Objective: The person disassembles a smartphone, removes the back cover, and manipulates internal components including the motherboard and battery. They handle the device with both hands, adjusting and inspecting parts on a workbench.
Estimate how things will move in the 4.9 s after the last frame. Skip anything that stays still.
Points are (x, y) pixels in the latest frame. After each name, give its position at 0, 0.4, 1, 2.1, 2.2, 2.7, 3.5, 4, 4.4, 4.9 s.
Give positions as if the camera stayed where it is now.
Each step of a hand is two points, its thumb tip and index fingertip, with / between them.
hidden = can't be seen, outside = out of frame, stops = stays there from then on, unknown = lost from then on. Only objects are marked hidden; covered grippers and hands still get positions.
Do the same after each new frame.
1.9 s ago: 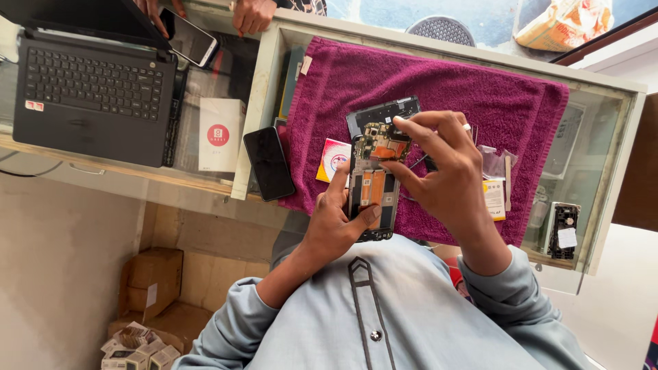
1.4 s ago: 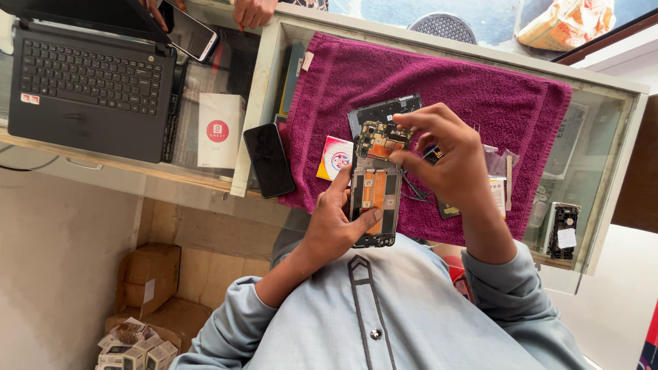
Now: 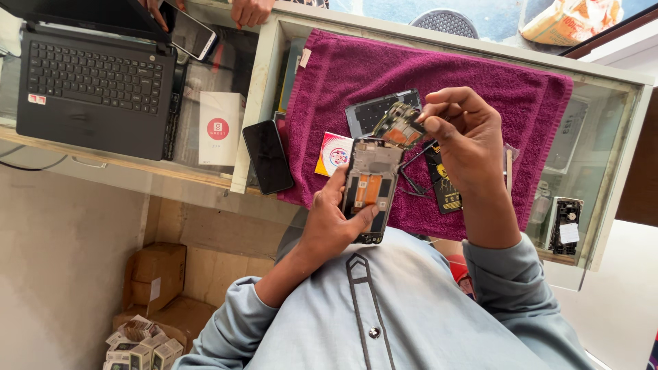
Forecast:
opened smartphone chassis: (369, 191) (373, 194) (374, 195) (376, 196) (376, 197) (376, 198) (372, 204) (370, 205) (369, 203) (367, 200)
phone motherboard with copper patch: (401, 125) (384, 151) (383, 155) (377, 157) (377, 158) (377, 159) (373, 168) stops
left hand: (376, 208)/(366, 172) (380, 209)/(370, 172) (381, 210)/(372, 173) (383, 211)/(372, 169) (384, 211)/(371, 167) (383, 210)/(370, 167) (361, 185)/(373, 168) (354, 177)/(372, 171) stops
right hand: (430, 121)/(432, 98) (410, 139)/(411, 123) (409, 143)/(409, 130) (400, 145)/(404, 137) (401, 144)/(404, 136) (399, 143)/(404, 137) (395, 154)/(398, 147) (392, 154)/(392, 150) (395, 158)/(402, 140) (397, 169)/(402, 147)

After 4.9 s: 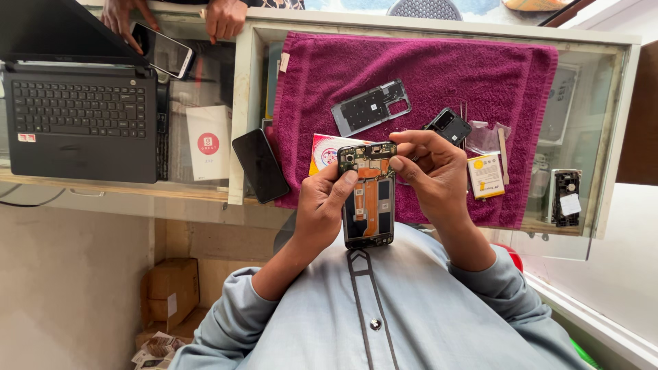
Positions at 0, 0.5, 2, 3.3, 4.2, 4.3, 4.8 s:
opened smartphone chassis: (367, 195) (364, 202) (355, 203) (340, 198) (336, 205) stops
phone motherboard with copper patch: (367, 160) (366, 165) (355, 167) (339, 177) (335, 166) stops
left hand: (352, 172)/(368, 166) (347, 175)/(365, 168) (351, 176)/(362, 170) (340, 190)/(340, 177) (332, 176)/(342, 167) stops
right hand: (393, 160)/(395, 137) (395, 169)/(393, 144) (388, 169)/(385, 143) (359, 189)/(367, 174) (366, 182)/(362, 173) (367, 181)/(364, 173) (368, 177)/(371, 171)

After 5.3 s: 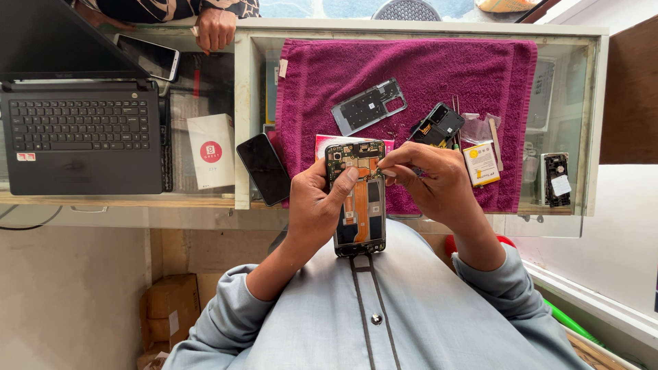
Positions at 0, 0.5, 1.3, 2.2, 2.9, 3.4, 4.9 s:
right hand: (386, 167)/(385, 164) (381, 170)/(386, 158) (384, 184)/(389, 154) (387, 182)/(384, 162) (383, 184)/(383, 168) (380, 183)/(380, 169) (380, 176)/(379, 161)

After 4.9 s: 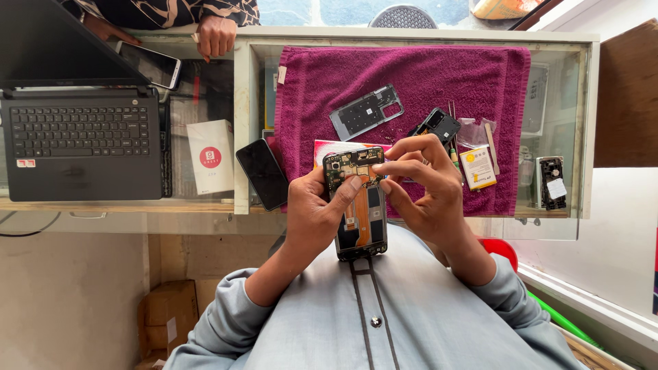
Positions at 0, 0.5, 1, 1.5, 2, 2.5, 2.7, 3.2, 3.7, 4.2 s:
left hand: (358, 179)/(363, 172) (355, 178)/(360, 170) (357, 178)/(363, 170) (363, 184)/(367, 175) (367, 187)/(364, 165) (367, 185)/(362, 164) (376, 188)/(365, 162) (384, 187)/(362, 158) (383, 190)/(362, 156) (382, 194)/(367, 165)
right hand: (379, 180)/(379, 166) (376, 180)/(382, 172) (379, 178)/(383, 172) (385, 178)/(386, 173) (382, 182)/(387, 175) (383, 180)/(387, 173) (384, 179)/(388, 173) (386, 182)/(391, 175) (385, 183)/(391, 177) (388, 189)/(397, 171)

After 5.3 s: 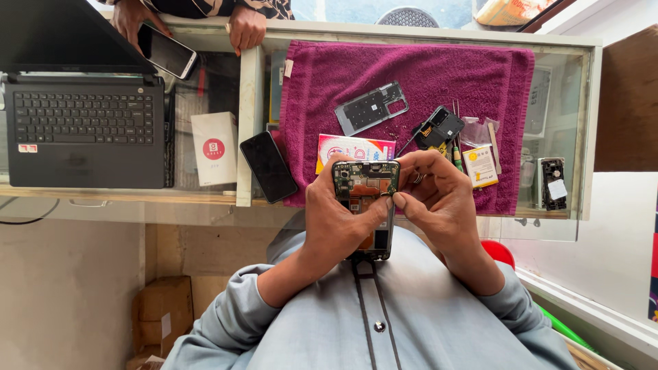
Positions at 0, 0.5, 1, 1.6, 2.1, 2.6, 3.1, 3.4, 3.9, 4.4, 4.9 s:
opened smartphone chassis: (366, 209) (368, 207) (375, 207) (375, 205) (375, 205) (380, 205) (382, 205) stops
phone motherboard with copper patch: (366, 179) (368, 179) (376, 181) (376, 179) (377, 177) (381, 176) (383, 179) (385, 179) stops
left hand: (391, 197)/(372, 177) (392, 197)/(373, 175) (400, 198)/(379, 177) (404, 196)/(380, 173) (406, 195)/(380, 173) (407, 195)/(382, 169) (406, 199)/(379, 169) stops
right hand: (392, 197)/(398, 166) (396, 196)/(403, 165) (403, 198)/(411, 168) (403, 194)/(405, 173) (404, 192)/(405, 175) (405, 198)/(408, 174) (405, 194)/(409, 175) (405, 192)/(409, 174) (406, 192)/(409, 174) (405, 191)/(408, 173) (417, 188)/(413, 174)

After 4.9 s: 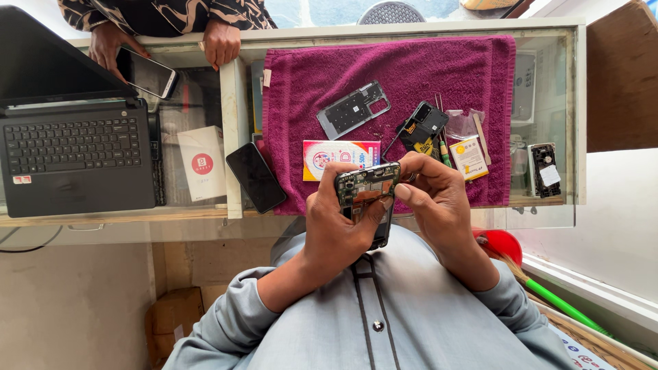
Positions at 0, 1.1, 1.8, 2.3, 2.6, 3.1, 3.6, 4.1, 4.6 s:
phone motherboard with copper patch: (368, 183) (375, 190) (374, 190) (376, 194) (379, 197) (378, 195) (377, 197) (370, 197) (376, 206)
left hand: (390, 199)/(361, 171) (390, 204)/(367, 176) (390, 203)/(367, 176) (392, 208)/(368, 182) (393, 211)/(371, 185) (392, 209)/(369, 183) (391, 210)/(372, 185) (391, 211)/(364, 185) (394, 219)/(370, 191)
right hand: (398, 187)/(393, 173) (403, 194)/(399, 180) (401, 192)/(400, 178) (406, 197)/(402, 182) (405, 200)/(402, 186) (407, 197)/(402, 183) (404, 199)/(400, 184) (400, 199)/(410, 196) (406, 205)/(411, 203)

